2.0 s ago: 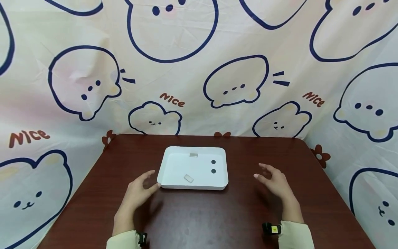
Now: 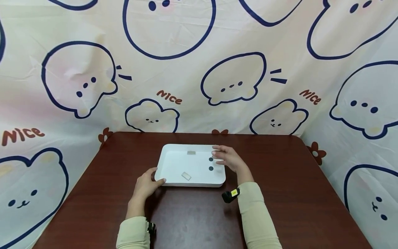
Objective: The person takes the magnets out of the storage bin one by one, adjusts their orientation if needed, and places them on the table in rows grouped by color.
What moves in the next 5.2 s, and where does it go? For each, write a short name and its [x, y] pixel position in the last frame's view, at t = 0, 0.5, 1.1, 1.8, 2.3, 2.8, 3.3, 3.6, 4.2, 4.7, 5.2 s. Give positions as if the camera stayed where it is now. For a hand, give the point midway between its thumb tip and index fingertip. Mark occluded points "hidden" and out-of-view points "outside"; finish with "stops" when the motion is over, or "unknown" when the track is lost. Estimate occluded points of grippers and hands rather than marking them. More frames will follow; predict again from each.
silver rectangular magnet: [192, 153] [192, 153] [192, 153] [191, 153] [191, 154] [192, 156] [192, 156] [192, 157] [196, 151] [199, 153] [211, 154]
right hand: [209, 150] [201, 149] [193, 151] [188, 154] [189, 157] [191, 158] [191, 159] [191, 158] [195, 152] [198, 154] [211, 154]

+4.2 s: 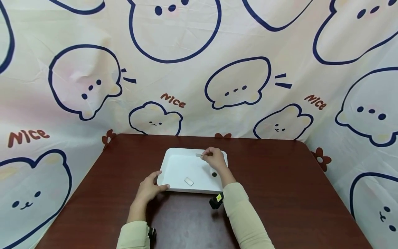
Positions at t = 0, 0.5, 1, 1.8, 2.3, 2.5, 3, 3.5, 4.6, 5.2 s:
silver rectangular magnet: [199, 155] [202, 157] [214, 158] [230, 157] [238, 158] [239, 160] [240, 163] stops
right hand: [198, 156] [201, 157] [214, 158] [230, 158] [238, 160] [239, 161] [239, 165] [240, 165] [238, 162] [236, 159]

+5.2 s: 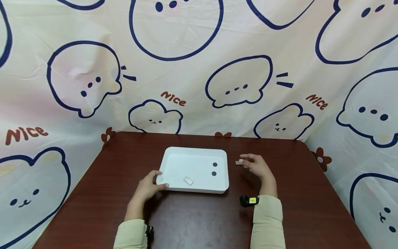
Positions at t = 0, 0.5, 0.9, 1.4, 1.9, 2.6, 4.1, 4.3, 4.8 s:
right hand: [236, 159] [223, 158] [212, 161] [200, 166] [191, 171] [187, 179] stops

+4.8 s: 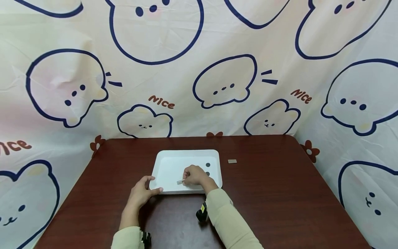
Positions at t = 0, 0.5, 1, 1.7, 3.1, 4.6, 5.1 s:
silver rectangular magnet: [180, 182] [182, 174] [187, 174] [206, 169] [243, 159] [257, 161] [257, 161]
right hand: [181, 182] [182, 175] [186, 175] [205, 170] [242, 161] [256, 163] [256, 162]

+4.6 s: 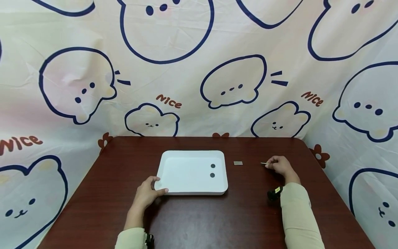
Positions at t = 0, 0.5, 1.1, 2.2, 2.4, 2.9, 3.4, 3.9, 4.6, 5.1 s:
right hand: [263, 165] [263, 165] [262, 162] [256, 159] [253, 159] [242, 157] [230, 156] [217, 156] [204, 160] [203, 161]

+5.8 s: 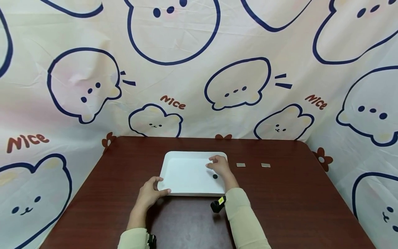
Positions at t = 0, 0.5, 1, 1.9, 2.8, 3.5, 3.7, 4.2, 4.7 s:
dark round magnet: hidden hidden hidden [206, 166] [207, 165] [220, 170] [224, 171] [232, 173] [240, 177]
right hand: [204, 162] [204, 164] [204, 165] [200, 167] [203, 165] [216, 171] [220, 171] [229, 174] [236, 177]

